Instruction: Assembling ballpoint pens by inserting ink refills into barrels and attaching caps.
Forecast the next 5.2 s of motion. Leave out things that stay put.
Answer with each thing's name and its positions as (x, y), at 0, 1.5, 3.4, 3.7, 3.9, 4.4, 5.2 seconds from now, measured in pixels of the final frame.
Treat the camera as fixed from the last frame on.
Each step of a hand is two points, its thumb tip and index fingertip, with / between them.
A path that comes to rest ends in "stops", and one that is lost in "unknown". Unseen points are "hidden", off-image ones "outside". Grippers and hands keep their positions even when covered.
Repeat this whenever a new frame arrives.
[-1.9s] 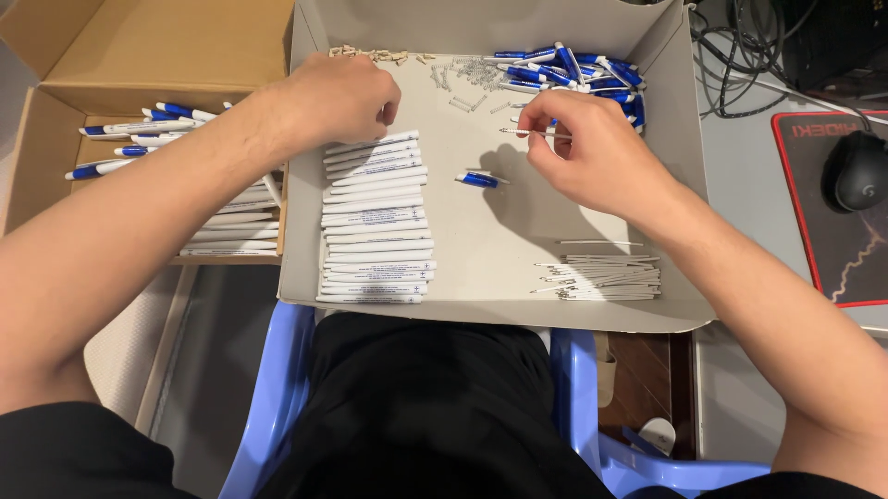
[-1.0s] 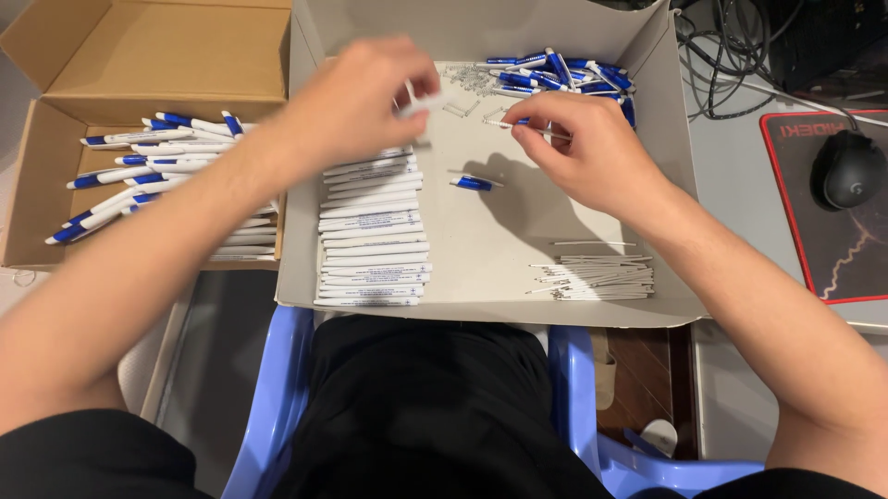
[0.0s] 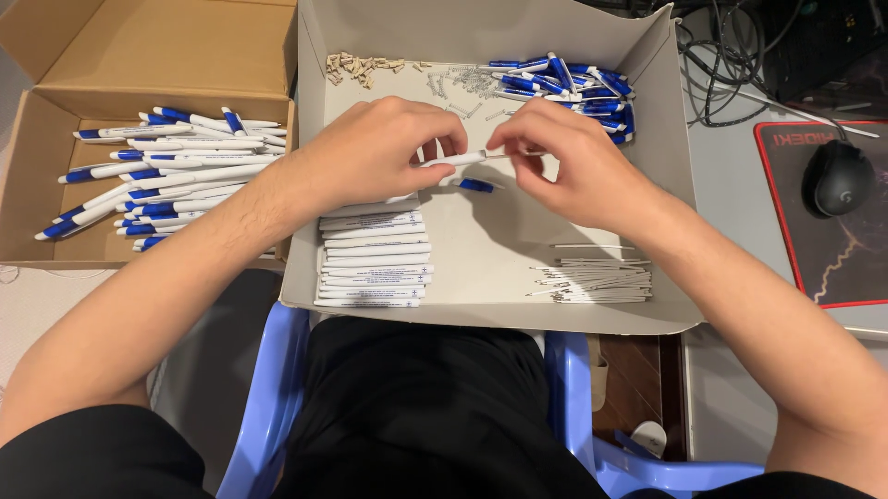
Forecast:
white pen barrel: (441, 161) (440, 131) (509, 152) (509, 140) (504, 139) (495, 146) (499, 138)
blue pen cap with white clip: (475, 184) (533, 123) (505, 173) (506, 165) (502, 165) (495, 175) (499, 166)
small beige plastic click piece: hidden hidden hidden hidden (471, 136) (482, 170) (486, 165)
left hand: (444, 171)/(457, 158) (448, 130)/(462, 96) (350, 68)/(346, 83) unknown
right hand: (519, 158)/(494, 149) (517, 131)/(539, 122) (498, 187)/(494, 173) (498, 177)/(499, 164) (494, 177)/(498, 164) (487, 187)/(489, 178) (489, 177)/(488, 170)

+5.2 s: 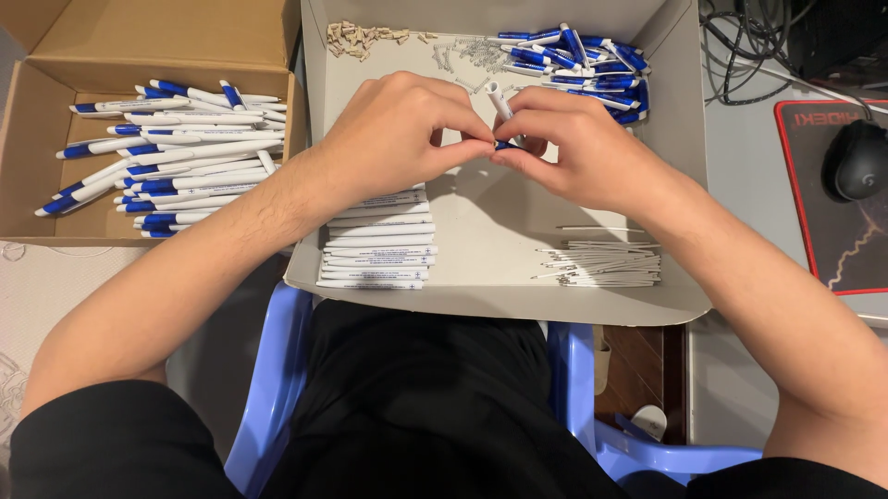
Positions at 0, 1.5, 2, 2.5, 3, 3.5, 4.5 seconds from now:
white pen barrel: (508, 116) (460, 116) (457, 133) (453, 131) (455, 144) stops
blue pen cap with white clip: (508, 146) (548, 107) (533, 130) (529, 139) (527, 146) (521, 150) (517, 147)
left hand: (489, 148)/(488, 153) (459, 128)/(478, 118) (467, 139)/(472, 140) (463, 141)/(467, 141) (464, 151)/(471, 151) (481, 167)/(491, 150) (485, 159)/(492, 147)
right hand: (496, 157)/(496, 150) (540, 118)/(525, 110) (527, 138)/(508, 127) (522, 146)/(502, 139) (517, 154)/(496, 144) (516, 151)/(507, 132) (520, 126)/(535, 173)

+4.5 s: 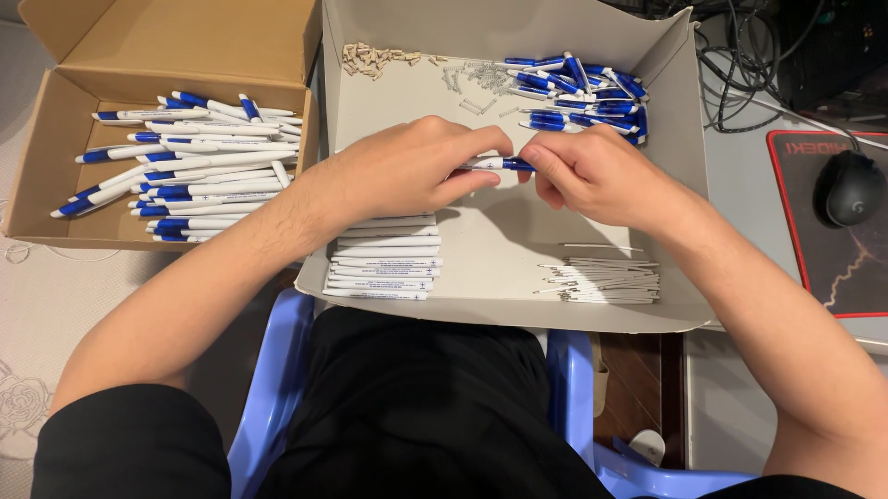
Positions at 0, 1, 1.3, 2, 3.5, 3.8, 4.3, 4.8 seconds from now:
left hand: (493, 175)/(499, 164) (497, 159)/(502, 160) (493, 161)/(489, 163) (488, 158)/(478, 175) (493, 172)/(497, 168) (493, 175)/(489, 175) (493, 180)/(513, 155) (489, 172)/(497, 161)
right hand: (527, 145)/(540, 190) (521, 158)/(524, 173) (529, 161)/(521, 157) (525, 166)/(517, 148) (521, 165)/(523, 178) (519, 177)/(519, 166) (523, 153)/(534, 198) (521, 175)/(515, 150)

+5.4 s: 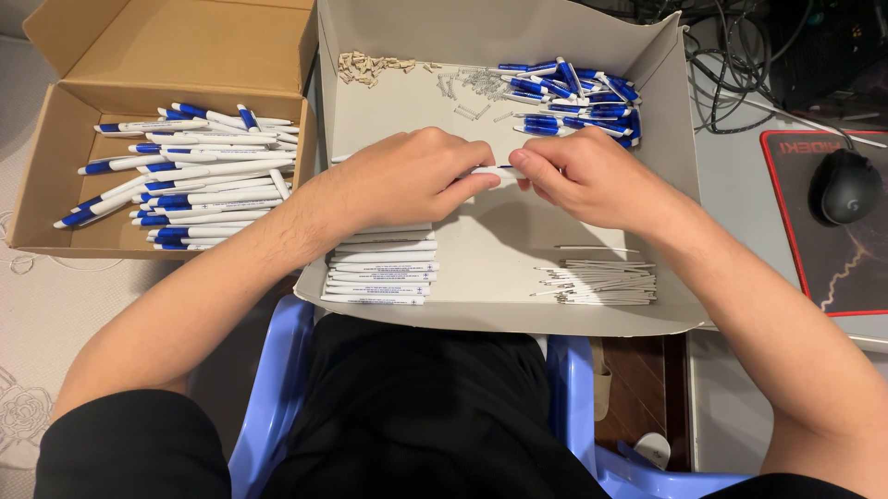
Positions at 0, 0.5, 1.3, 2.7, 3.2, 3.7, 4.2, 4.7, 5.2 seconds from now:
white pen barrel: (458, 172) (457, 170) (455, 172) (457, 172) (456, 174) (458, 173) (301, 109) (246, 125) (253, 130)
blue pen cap with white clip: (519, 173) (518, 170) (515, 172) (517, 173) (516, 171) (517, 170) (340, 139) (155, 106) (186, 130)
left hand: (485, 177)/(480, 180) (486, 187)/(490, 166) (485, 178)/(475, 186) (489, 182)/(475, 183) (490, 179)/(477, 182) (487, 177)/(468, 189) outside/(270, 17) (165, 102)/(163, 110) (210, 127)/(193, 119)
right hand: (516, 155)/(522, 184) (522, 155)/(526, 179) (515, 163)/(520, 183) (515, 167)/(521, 185) (515, 174)/(515, 171) (516, 162)/(528, 179) (517, 177)/(533, 196) (544, 220)/(549, 229) (593, 247)/(585, 255)

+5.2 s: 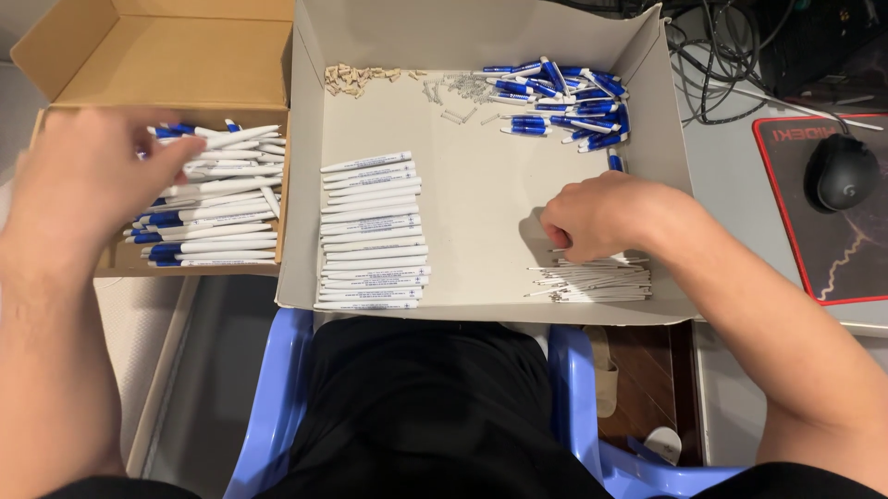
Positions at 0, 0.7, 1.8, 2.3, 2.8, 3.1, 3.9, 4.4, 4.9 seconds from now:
thin white ink refill: (590, 248) (570, 230) (548, 181) (539, 143) (513, 189) (509, 196) (507, 199) (509, 183) (502, 168)
small metal spring: hidden (455, 119) (469, 120) (464, 181) (464, 196) (465, 201) (470, 201) (479, 188) (474, 174)
left hand: (195, 142)/(179, 134) (433, 104)/(441, 111) (451, 111)/(454, 119) (462, 184)/(458, 182) (451, 194)/(448, 200) (452, 200)/(449, 203) (459, 202)/(454, 206) (467, 191)/(467, 189) (452, 177)/(452, 190)
right hand: (583, 244)/(576, 251) (554, 238)/(560, 235) (539, 187)/(539, 188) (525, 143)/(514, 144) (502, 188)/(498, 200) (504, 198)/(499, 208) (494, 199)/(494, 213) (495, 190)/(496, 192) (492, 171)/(488, 175)

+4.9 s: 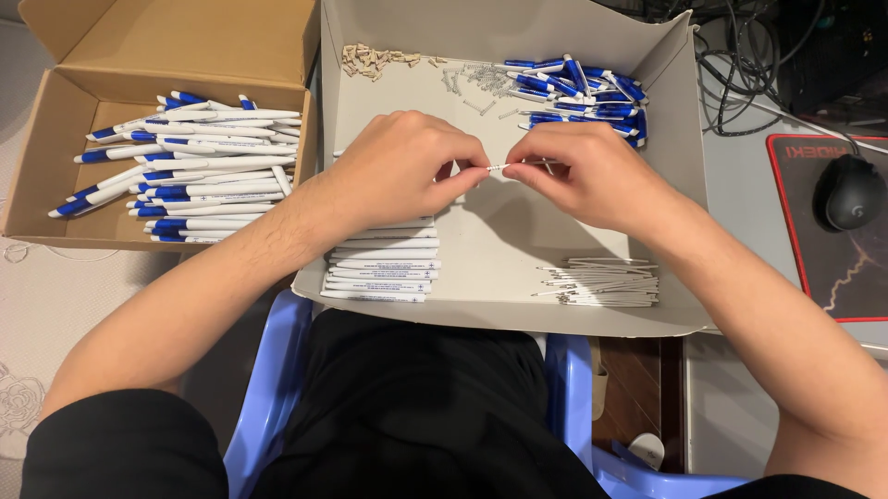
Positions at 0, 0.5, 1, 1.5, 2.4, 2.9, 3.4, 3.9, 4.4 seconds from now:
thin white ink refill: (526, 164) (526, 186) (530, 158) (533, 153) (535, 156) (536, 154) (550, 140) (532, 159) (516, 168)
small metal spring: (495, 168) (496, 185) (501, 154) (507, 151) (508, 152) (509, 151) (523, 133) (504, 157) (496, 171)
white pen barrel: (381, 151) (381, 151) (381, 151) (381, 151) (382, 154) (382, 152) (456, 153) (452, 173) (454, 180)
left hand: (473, 170)/(472, 183) (478, 181)/(470, 192) (483, 148)/(471, 113) (352, 46)/(366, 51) (400, 163)/(400, 148) (399, 155)/(390, 151) (463, 157)/(459, 150) (455, 176)/(454, 173) (458, 184)/(458, 176)
right hand: (513, 166)/(509, 170) (506, 178)/(513, 196) (525, 160)/(519, 161) (530, 158)/(531, 155) (535, 155)/(529, 164) (535, 156)/(531, 164) (543, 145)/(541, 138) (528, 165)/(522, 161) (518, 168)/(510, 169)

